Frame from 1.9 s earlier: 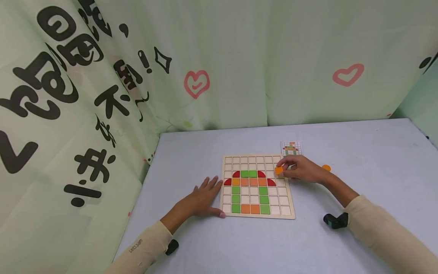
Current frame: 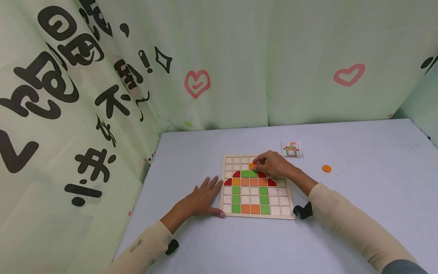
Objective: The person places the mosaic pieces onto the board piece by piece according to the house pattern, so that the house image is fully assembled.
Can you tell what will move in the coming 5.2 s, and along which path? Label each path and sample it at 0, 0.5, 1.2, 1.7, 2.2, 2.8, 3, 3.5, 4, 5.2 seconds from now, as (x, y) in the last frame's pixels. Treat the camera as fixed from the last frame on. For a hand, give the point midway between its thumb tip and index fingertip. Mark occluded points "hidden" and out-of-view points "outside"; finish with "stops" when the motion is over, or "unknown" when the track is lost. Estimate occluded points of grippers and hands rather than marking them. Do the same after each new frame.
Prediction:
orange round tile: (295, 172) (295, 172) (296, 172) (296, 172) (295, 171) (284, 167) (278, 167) (266, 163) (257, 160) (252, 160)
right hand: (259, 165) (272, 160) (298, 171) (298, 172) (296, 172) (288, 166) (283, 166) (270, 163) (261, 158) (257, 158)

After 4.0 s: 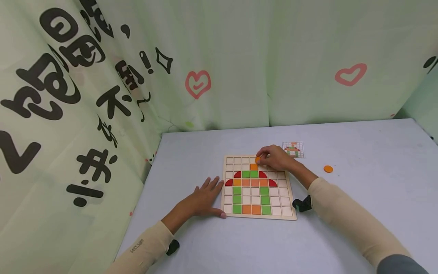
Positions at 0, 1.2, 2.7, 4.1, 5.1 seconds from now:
orange round tile: (328, 169) (328, 169) (328, 168) (309, 165) (272, 161)
right hand: (262, 159) (258, 158) (328, 165) (312, 167) (277, 162)

